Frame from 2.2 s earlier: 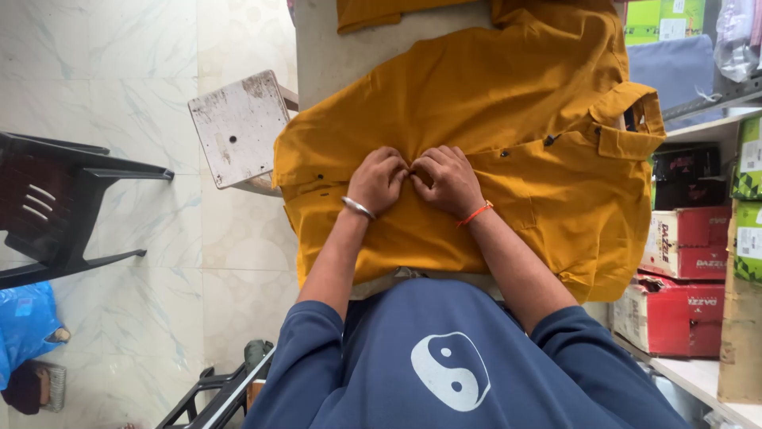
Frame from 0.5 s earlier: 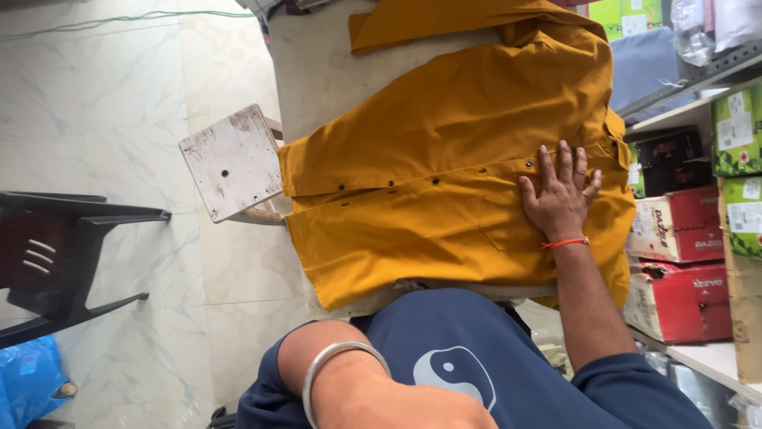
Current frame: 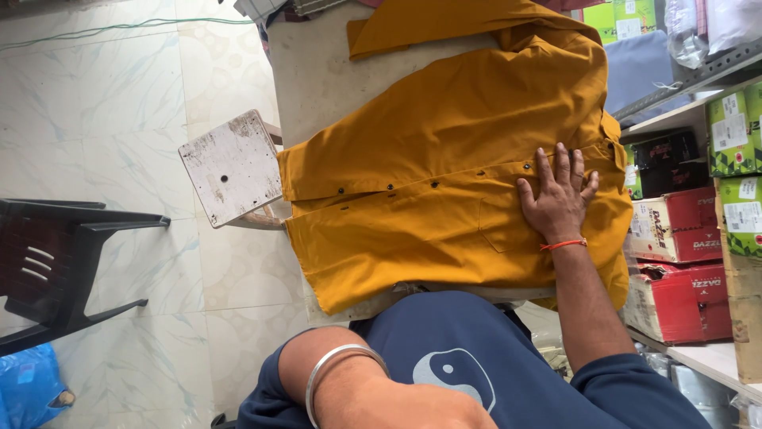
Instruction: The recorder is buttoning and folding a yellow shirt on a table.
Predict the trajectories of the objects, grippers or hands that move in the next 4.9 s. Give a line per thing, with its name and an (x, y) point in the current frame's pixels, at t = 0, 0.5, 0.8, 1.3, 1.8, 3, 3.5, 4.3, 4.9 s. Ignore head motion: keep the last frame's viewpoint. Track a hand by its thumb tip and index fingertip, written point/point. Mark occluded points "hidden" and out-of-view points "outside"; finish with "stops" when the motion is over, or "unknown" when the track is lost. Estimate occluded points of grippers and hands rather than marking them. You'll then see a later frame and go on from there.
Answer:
right hand: (520, 181)/(540, 149) (521, 180)/(541, 150) (518, 183)/(538, 153) (516, 184)/(536, 154) (516, 185)/(536, 155) (516, 186)/(536, 156) (501, 178)/(527, 140) (416, 198)/(415, 164) (350, 219)/(345, 209)

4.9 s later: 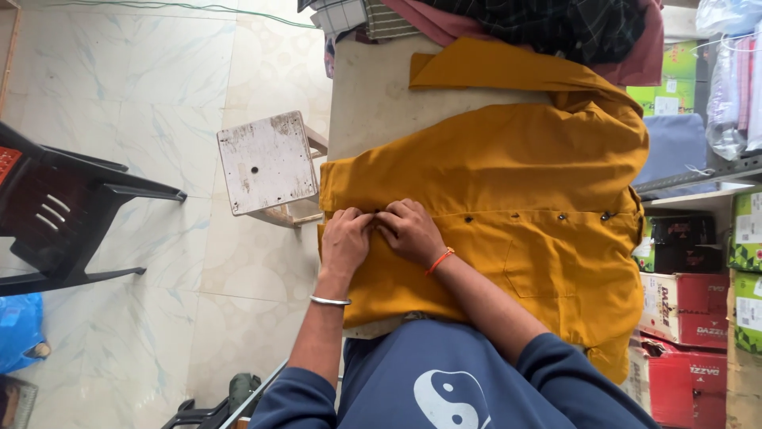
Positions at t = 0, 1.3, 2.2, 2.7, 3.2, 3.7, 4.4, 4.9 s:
right hand: (381, 227)/(378, 217) (381, 230)/(380, 226) (385, 231)/(386, 231) (383, 232)/(384, 231) (383, 228)/(383, 226) (386, 230)/(387, 230) (381, 230)/(387, 231) (389, 227)/(393, 226)

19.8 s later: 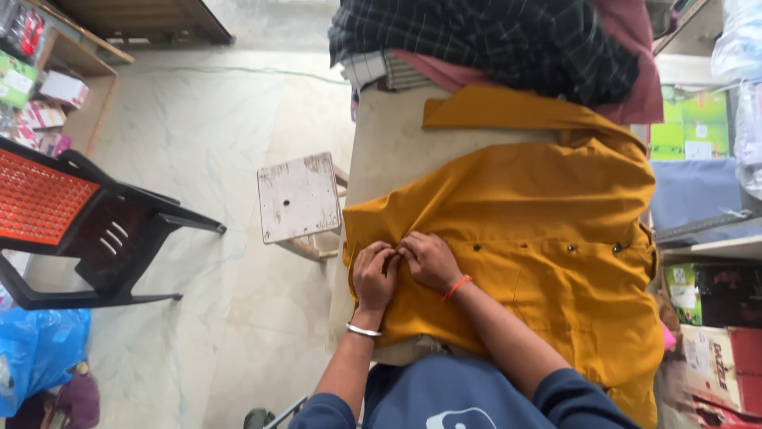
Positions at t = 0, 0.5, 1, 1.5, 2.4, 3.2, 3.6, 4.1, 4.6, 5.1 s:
mustard yellow button-up shirt: (506, 236) (505, 239) (503, 244) (503, 240) (495, 231) (510, 244) (503, 235) (502, 217) (498, 220) (507, 207)
left hand: (396, 255)/(392, 251) (392, 255)/(392, 251) (395, 255)/(392, 249) (389, 256)/(390, 251) (391, 249)/(388, 244) (386, 252)/(377, 230) (360, 199)/(349, 187) (350, 140)/(343, 136) (357, 152)/(350, 143) (363, 196)/(328, 165)
right hand: (403, 251)/(402, 249) (403, 254)/(403, 251) (403, 251)/(401, 249) (403, 255)/(401, 253) (399, 242)/(397, 242) (422, 252)/(420, 236) (558, 223)/(584, 199) (561, 214)/(593, 194) (634, 173)/(661, 157) (610, 222)/(669, 186)

